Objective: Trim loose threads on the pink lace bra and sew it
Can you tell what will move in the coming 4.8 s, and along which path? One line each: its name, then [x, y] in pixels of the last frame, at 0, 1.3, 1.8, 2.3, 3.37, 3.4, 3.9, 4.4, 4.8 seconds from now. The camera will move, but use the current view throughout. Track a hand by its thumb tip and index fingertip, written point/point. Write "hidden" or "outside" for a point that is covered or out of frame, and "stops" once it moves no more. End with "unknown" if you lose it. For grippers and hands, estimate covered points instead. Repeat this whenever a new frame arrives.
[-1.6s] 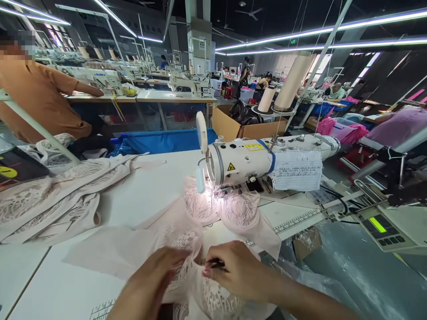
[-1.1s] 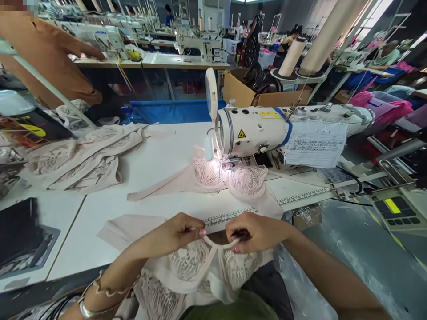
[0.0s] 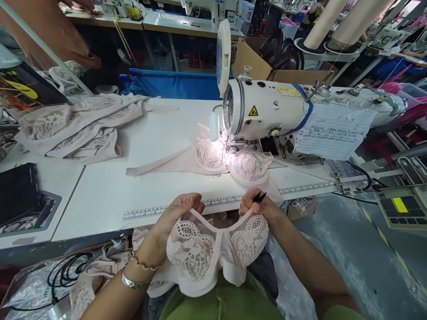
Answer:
pink lace bra: [218, 251] [215, 243] [217, 239] [221, 238] [224, 232] stops
black thread snips: [260, 197] [247, 230] [258, 223] [283, 218] [281, 208] [281, 209] [273, 206] [273, 205] [276, 205]
left hand: [196, 197]/[184, 212] [216, 218]/[217, 221] [209, 215]/[204, 218] [202, 213]/[196, 215] [199, 207]/[194, 211] stops
right hand: [255, 208]/[259, 210] [240, 220]/[237, 227] [256, 216]/[244, 221] [267, 221]/[263, 224] [260, 202]/[268, 209] [260, 203]/[267, 209] [256, 204]/[259, 207] [256, 202]/[260, 204] [260, 199]/[267, 206]

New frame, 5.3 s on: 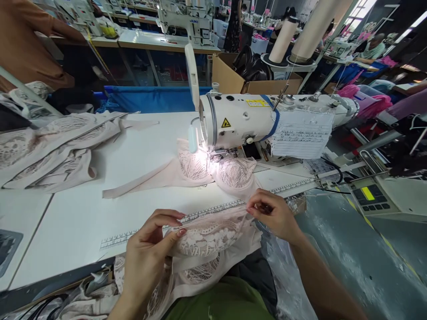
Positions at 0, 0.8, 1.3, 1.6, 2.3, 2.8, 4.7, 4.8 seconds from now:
pink lace bra: [208, 249] [226, 255] [232, 250] [239, 252] [233, 250] [229, 247] [214, 247] [209, 233]
black thread snips: [264, 209] [263, 229] [270, 219] [268, 219] [259, 217] [272, 230] [231, 239] [231, 232]
left hand: [185, 226]/[179, 228] [234, 228]/[229, 243] [238, 224]/[231, 240] [247, 227]/[246, 221] [247, 220]/[246, 226] [239, 211]/[239, 216] unknown
right hand: [248, 207]/[250, 213] [242, 234]/[247, 223] [252, 219]/[260, 221] [246, 223]/[255, 216] [247, 217]/[244, 214] [254, 231]/[253, 232] [233, 233]/[234, 237] [223, 216]/[228, 219]

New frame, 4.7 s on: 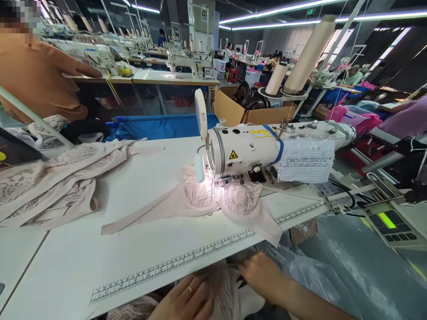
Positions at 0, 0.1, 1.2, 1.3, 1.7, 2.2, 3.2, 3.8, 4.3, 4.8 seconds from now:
pink lace bra: [222, 293] [216, 253] stops
pink lace bra: [219, 199] [219, 199] [215, 196] [216, 197] [214, 194] [216, 193] [217, 204] [210, 203] stops
black thread snips: [242, 280] [242, 274] [232, 204] [232, 200] [230, 200] [233, 197] [228, 202] [230, 205] stops
right hand: [243, 272]/[245, 278] [232, 252]/[237, 255] unknown

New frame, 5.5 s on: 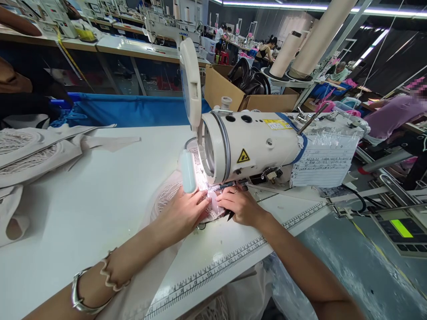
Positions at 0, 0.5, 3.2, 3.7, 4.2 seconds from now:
pink lace bra: [217, 308] [217, 308] hidden [188, 311] [193, 310]
pink lace bra: [200, 197] [193, 191] [167, 214] stops
left hand: [205, 206]/[207, 206] [202, 212]/[214, 210] [118, 256]/[139, 234] [190, 277]/[204, 267] [199, 266]/[198, 269]

